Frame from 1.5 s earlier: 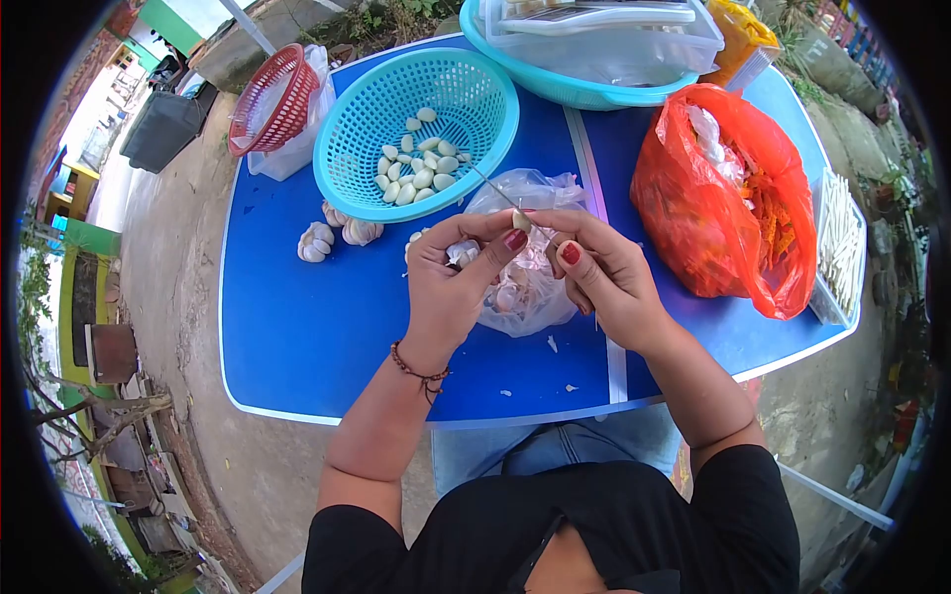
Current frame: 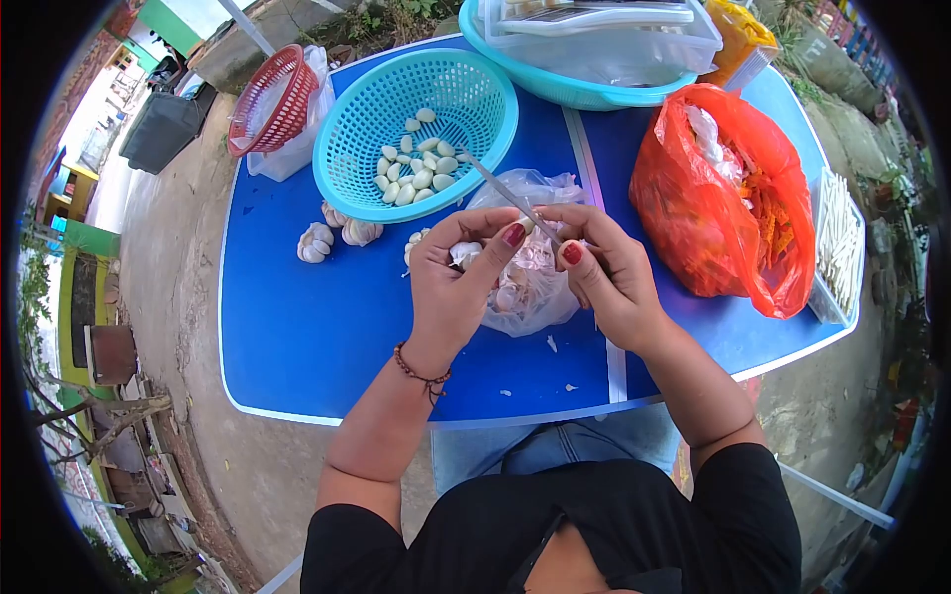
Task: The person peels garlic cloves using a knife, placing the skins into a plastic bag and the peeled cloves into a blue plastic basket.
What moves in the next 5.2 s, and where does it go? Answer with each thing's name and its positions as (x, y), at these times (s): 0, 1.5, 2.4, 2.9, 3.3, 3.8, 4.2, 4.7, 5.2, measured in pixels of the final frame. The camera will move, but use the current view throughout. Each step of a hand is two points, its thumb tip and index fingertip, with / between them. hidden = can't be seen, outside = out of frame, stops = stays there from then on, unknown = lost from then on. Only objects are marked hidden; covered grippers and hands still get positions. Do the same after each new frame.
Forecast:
kitchen knife with brown handle: (538, 221) (526, 231) (536, 222) (532, 223) (533, 221) (530, 227) (534, 232) (537, 239) (532, 240)
right hand: (562, 250)/(547, 224) (553, 254)/(531, 216) (565, 246)/(534, 221) (560, 249)/(531, 214) (563, 247)/(532, 213) (560, 249)/(529, 219) stops

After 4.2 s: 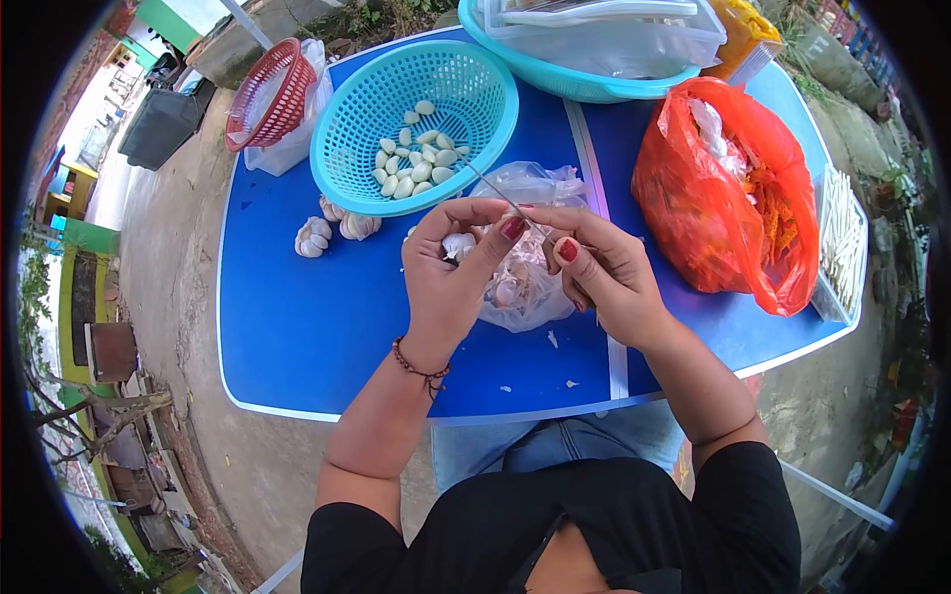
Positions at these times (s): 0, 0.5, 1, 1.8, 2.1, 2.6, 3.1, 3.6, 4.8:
kitchen knife with brown handle: (535, 226) (538, 233) (533, 234) (546, 209) (558, 205) (550, 216) (531, 228) stops
left hand: (514, 230)/(500, 208) (518, 241)/(502, 221) (516, 241)/(498, 224) (518, 235)/(514, 212) (520, 231)/(515, 215) (518, 231)/(503, 208) (515, 238)/(508, 221) (513, 232)/(506, 218) (520, 246)/(513, 230)
right hand: (561, 245)/(529, 211) (567, 252)/(530, 220) (561, 253)/(529, 217) (573, 235)/(544, 200) (582, 225)/(549, 195) (572, 235)/(549, 213) (554, 257)/(537, 207) (561, 246)/(542, 207) (554, 253)/(542, 208)

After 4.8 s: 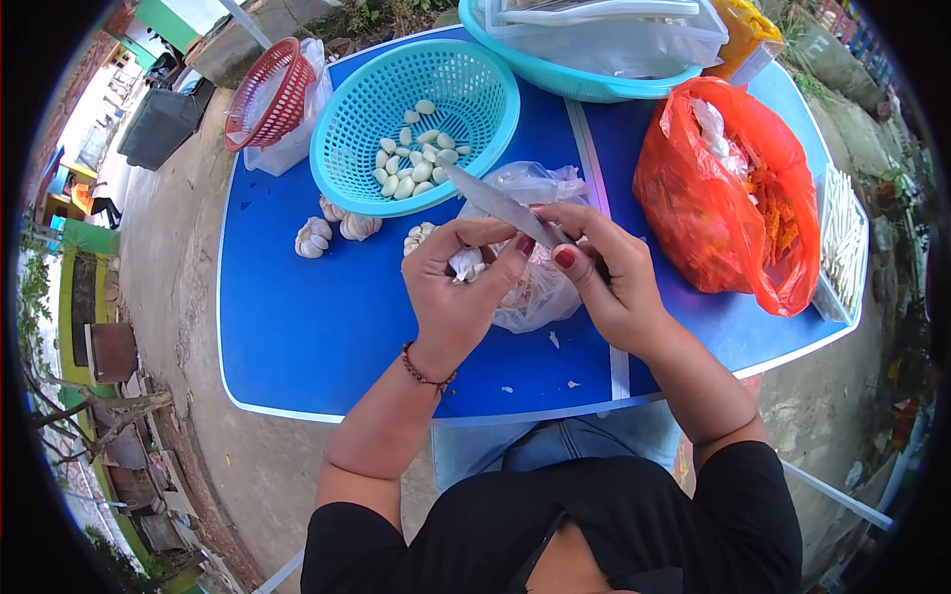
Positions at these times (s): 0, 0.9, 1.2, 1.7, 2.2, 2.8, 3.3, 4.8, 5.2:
kitchen knife with brown handle: (532, 226) (551, 226) (549, 225) (538, 221) (531, 229) (540, 219) (545, 213) (559, 210) (542, 212)
partial garlic bulb with white skin: (467, 264) (459, 256) (459, 256) (459, 245) stops
left hand: (522, 247)/(515, 231) (514, 234)/(505, 203) (511, 228)/(503, 204) (511, 221)/(508, 204) (499, 221)/(501, 213) (501, 223)/(508, 210) (512, 229)/(514, 208) (515, 226)/(512, 199) (506, 219)/(504, 196)
right hand: (556, 254)/(544, 209) (578, 235)/(541, 215) (574, 235)/(541, 214) (569, 240)/(536, 220) (561, 255)/(534, 217) (570, 239)/(535, 224) (574, 230)/(541, 210) (583, 232)/(559, 204) (571, 241)/(545, 202)

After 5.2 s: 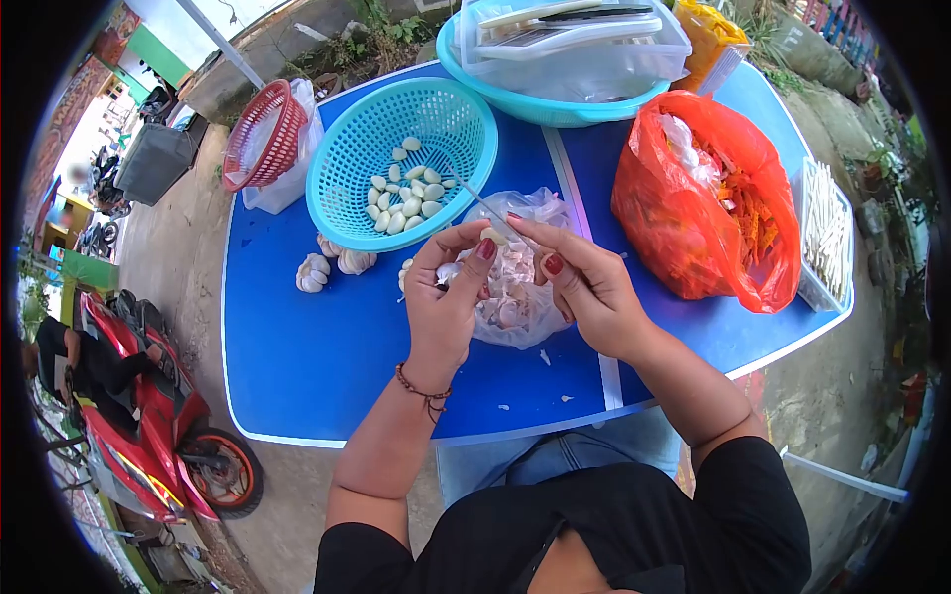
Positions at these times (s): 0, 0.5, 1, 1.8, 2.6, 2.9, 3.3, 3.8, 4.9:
kitchen knife with brown handle: (520, 239) (515, 256) (516, 253) (515, 253) (533, 276) (517, 284) (543, 251) (542, 239) (539, 253)
partial garlic bulb with white skin: (449, 273) (454, 278) (451, 276) (451, 280) (507, 254) (507, 255) (526, 256) (526, 263) (525, 268)
left hand: (488, 248)/(485, 226) (499, 257)/(492, 238) (497, 256)/(488, 239) (502, 257)/(487, 238) (503, 260)/(511, 220) (512, 258)/(525, 218) (525, 272)/(526, 234) (537, 288)/(519, 243) (523, 288)/(523, 253)
right hand: (547, 263)/(523, 229) (540, 277)/(518, 243) (541, 266)/(514, 239) (542, 269)/(520, 234) (538, 294)/(539, 234) (539, 303)/(534, 256) (563, 277)/(561, 222) (556, 276)/(558, 243) (551, 280)/(546, 257)

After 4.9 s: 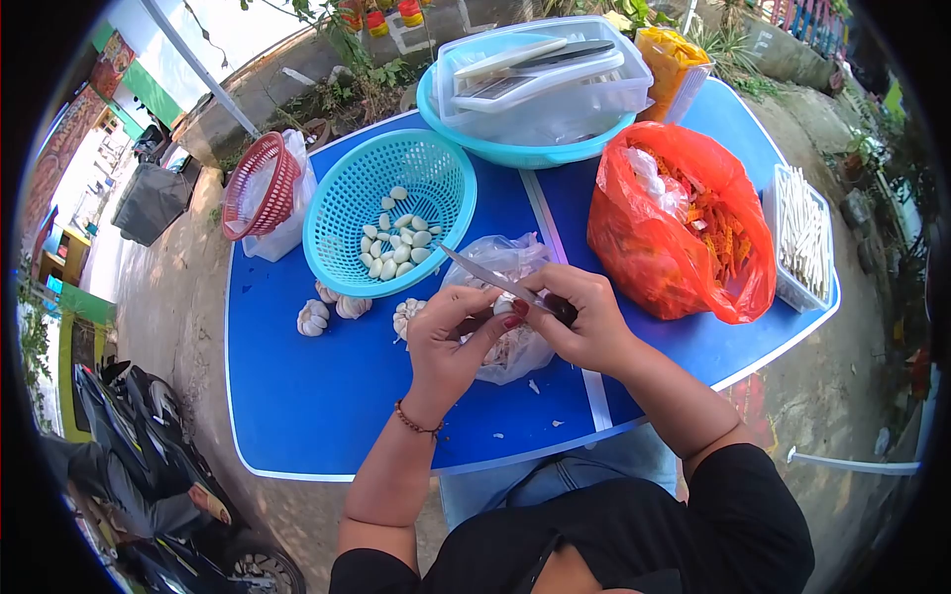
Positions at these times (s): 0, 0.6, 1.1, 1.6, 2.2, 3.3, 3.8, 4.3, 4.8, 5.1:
kitchen knife with brown handle: (517, 291) (527, 258) (525, 276) (515, 290) (484, 325) (492, 303) (512, 282) (491, 319) (484, 312) (493, 302)
partial garlic bulb with white skin: (505, 306) (455, 330) hidden hidden hidden hidden hidden hidden hidden hidden
plump garlic clove: hidden (530, 291) (509, 295) (487, 298) (479, 301) (481, 290) (492, 292) (479, 294) (476, 289) (479, 286)
left hand: (506, 324)/(502, 292) (475, 303)/(480, 285) (514, 336)/(523, 298) (481, 307)/(476, 283) (462, 301)/(461, 292) (468, 300)/(467, 281) (483, 306)/(487, 273) (472, 309)/(471, 273) (471, 306)/(470, 272) (470, 297)/(475, 263)
right hand: (530, 315)/(523, 294) (523, 300)/(522, 282) (515, 314)/(526, 268) (523, 317)/(522, 273) (508, 343)/(493, 292) (513, 317)/(494, 288) (532, 288)/(511, 270) (513, 329)/(505, 292) (508, 327)/(490, 289) (515, 318)/(497, 293)

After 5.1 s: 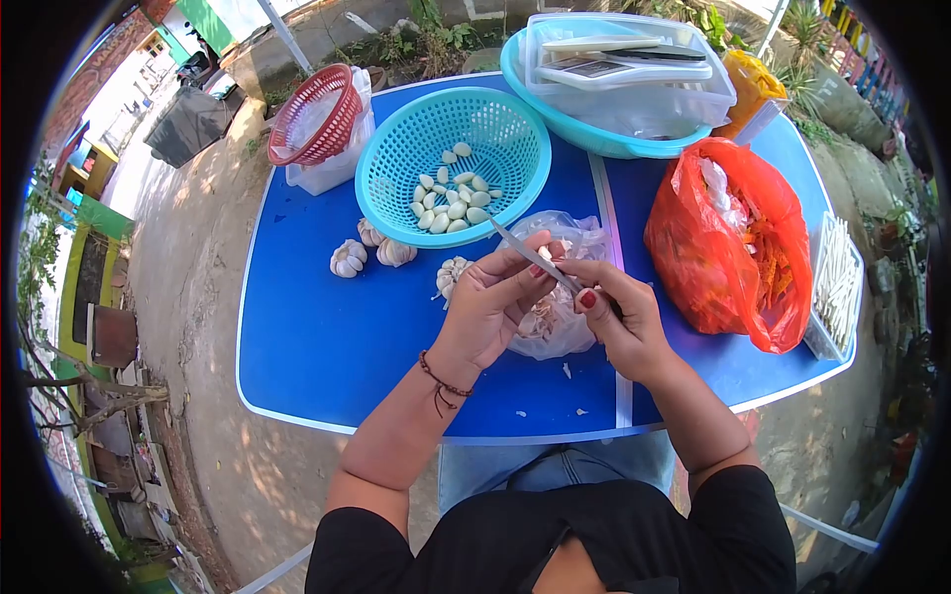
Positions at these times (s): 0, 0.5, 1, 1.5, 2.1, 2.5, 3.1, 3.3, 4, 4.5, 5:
kitchen knife with brown handle: (559, 276) (599, 240) (541, 292) (560, 277) (573, 256) (558, 288) (546, 283) (561, 267) (600, 243) (574, 268) (574, 268)
left hand: (536, 266)/(544, 233) (536, 276)/(552, 241) (519, 268)/(535, 232) (524, 264)/(534, 233) (519, 260)/(526, 223) (529, 269)/(535, 233) (528, 271)/(539, 240) (540, 278)/(547, 249) (537, 277)/(540, 246) stops
right hand: (579, 296)/(563, 268) (618, 260)/(594, 237) (565, 313)/(563, 263) (579, 296)/(564, 260) (589, 279)/(580, 251) (575, 307)/(582, 258) (572, 306)/(566, 263) (579, 293)/(573, 255) (616, 260)/(590, 237) (594, 279)/(562, 257) (594, 277)/(562, 257)

